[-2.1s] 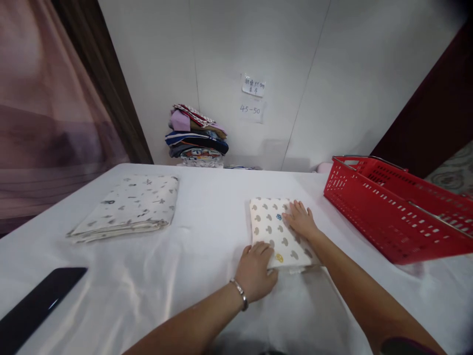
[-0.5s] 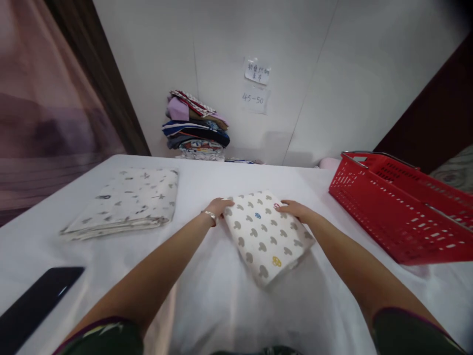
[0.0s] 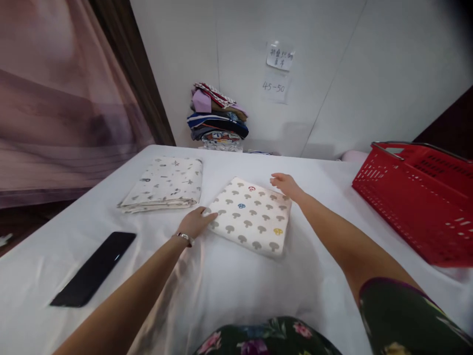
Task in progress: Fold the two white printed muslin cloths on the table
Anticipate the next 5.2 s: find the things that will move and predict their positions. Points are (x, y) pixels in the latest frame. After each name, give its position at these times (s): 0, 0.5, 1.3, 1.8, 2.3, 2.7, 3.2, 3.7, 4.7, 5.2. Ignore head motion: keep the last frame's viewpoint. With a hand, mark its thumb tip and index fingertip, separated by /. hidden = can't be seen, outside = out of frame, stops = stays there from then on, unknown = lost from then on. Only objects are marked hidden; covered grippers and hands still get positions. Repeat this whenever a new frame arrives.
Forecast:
white mushroom-print muslin cloth: (248, 214) (251, 216) (252, 216) (250, 217) (250, 217) (250, 217) (250, 217) (250, 216) (252, 151) (245, 220)
left hand: (216, 215)/(210, 217) (213, 207)/(207, 219) (216, 207)/(206, 216) (242, 221)/(237, 205) (242, 207)/(235, 195) (240, 203)/(230, 192) (243, 199)/(236, 188) (240, 181)/(235, 186) (219, 146)/(216, 130) (203, 248)/(223, 242)
right hand: (271, 181)/(270, 177) (285, 249)/(284, 249) (275, 253)/(277, 258) (251, 224)/(263, 205) (259, 204)/(272, 192) (257, 204)/(269, 192) (253, 209)/(261, 197) (280, 201)/(289, 194) (294, 153)/(294, 127) (285, 249)/(274, 244)

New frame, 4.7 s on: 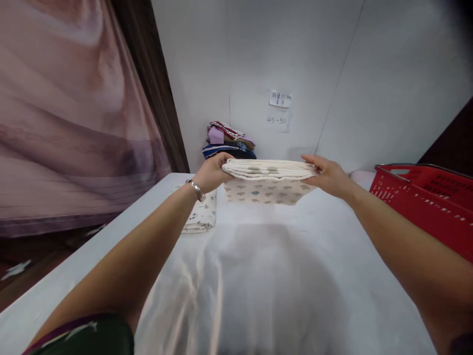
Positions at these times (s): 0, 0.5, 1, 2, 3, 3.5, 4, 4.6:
white mushroom-print muslin cloth: (268, 179) (261, 243) stops
left hand: (239, 176)/(236, 162) (221, 272)/(240, 267) (235, 282)/(242, 266) (252, 228)/(243, 218) (247, 231)/(240, 219) (297, 271)/(297, 261) (298, 266)/(298, 260) (293, 273)/(294, 254)
right hand: (304, 178)/(301, 157) (304, 276)/(291, 269) (294, 284)/(285, 265) (274, 222)/(281, 212) (308, 226)/(303, 225) (304, 246)/(303, 246) (298, 242)/(298, 242) (298, 252)/(301, 241)

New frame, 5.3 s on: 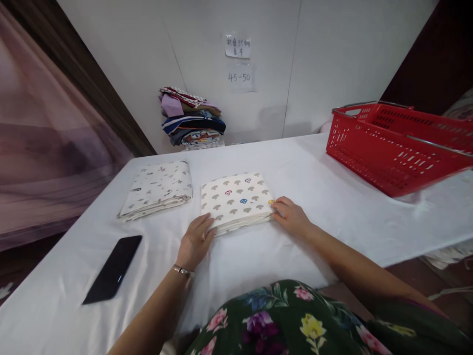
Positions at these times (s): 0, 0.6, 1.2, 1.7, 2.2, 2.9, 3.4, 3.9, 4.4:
left hand: (213, 229)/(215, 220) (213, 230)/(215, 224) (232, 225)/(231, 217) (227, 219)/(234, 211) (209, 229)/(209, 221) (212, 229)/(210, 219) (211, 227)/(215, 222) (212, 231)/(215, 226) (215, 215)/(216, 218)
right hand: (274, 214)/(271, 209) (275, 211)/(268, 206) (269, 207)/(265, 204) (274, 207)/(267, 203) (275, 209)/(270, 203) (271, 213)/(268, 203) (274, 208)/(265, 203) (274, 215)/(266, 213) (244, 205)/(240, 193)

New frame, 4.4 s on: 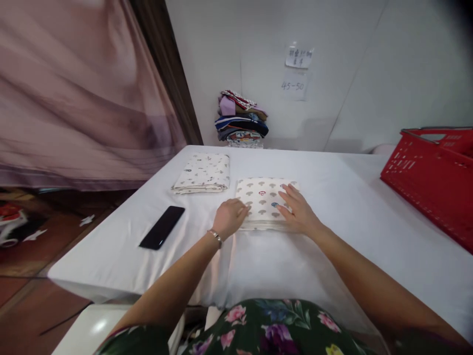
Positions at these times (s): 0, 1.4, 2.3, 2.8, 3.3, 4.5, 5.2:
white mushroom-print muslin cloth: (267, 202) (267, 202) (269, 203) (269, 202) (275, 206) (281, 207) (281, 202)
left hand: (250, 208)/(249, 211) (262, 189)/(253, 180) (243, 202)/(239, 206) (247, 205)/(242, 204) (253, 215)/(246, 212) (258, 195)/(252, 197) (276, 203)/(271, 190)
right hand: (279, 206)/(277, 194) (276, 186)/(284, 179) (300, 201)/(308, 195) (298, 196)/(302, 190) (308, 203)/(317, 199) (313, 189)/(318, 176) (276, 190)/(280, 181)

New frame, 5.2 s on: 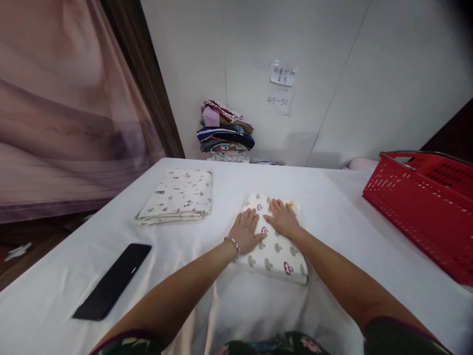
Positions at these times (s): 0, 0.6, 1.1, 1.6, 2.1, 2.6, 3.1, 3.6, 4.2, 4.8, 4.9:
white mushroom-print muslin cloth: (271, 236) (271, 236) (271, 236) (272, 234) (271, 234) (272, 238) (281, 249) (280, 249) (278, 246) stops
left hand: (266, 233)/(259, 216) (266, 233)/(259, 214) (266, 233)/(260, 215) (256, 219)/(249, 207) (249, 216)/(243, 222) (251, 222)/(245, 226) (246, 222)/(243, 227) (249, 208)/(249, 202) (249, 209)/(247, 204) stops
right hand: (265, 216)/(269, 203) (245, 209)/(246, 199) (275, 209)/(283, 199) (304, 226)/(309, 219) (297, 234)/(297, 235) (299, 237)/(307, 223) (305, 235)/(310, 221) (303, 233)/(307, 222) (303, 233)/(308, 221) (277, 225)/(280, 211) (276, 225)/(279, 211)

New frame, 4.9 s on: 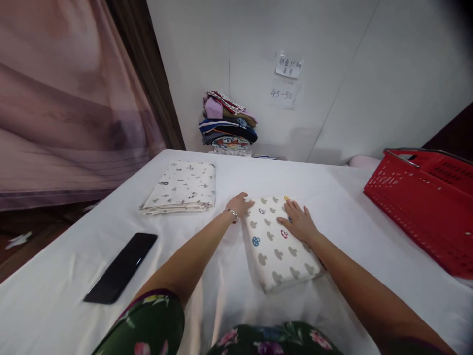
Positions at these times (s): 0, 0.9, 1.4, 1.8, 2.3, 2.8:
white mushroom-print muslin cloth: (281, 239) (280, 239) (284, 239) (287, 240) (289, 243) (279, 252)
left hand: (254, 202)/(249, 196) (275, 233)/(269, 214) (257, 233)/(250, 231) (267, 232)/(258, 231) (270, 232)/(261, 230) (278, 239)/(266, 234)
right hand: (281, 219)/(283, 206) (286, 215)/(288, 205) (310, 227)/(314, 220) (308, 228)/(303, 230) (303, 228)/(299, 207) (292, 249)/(278, 226)

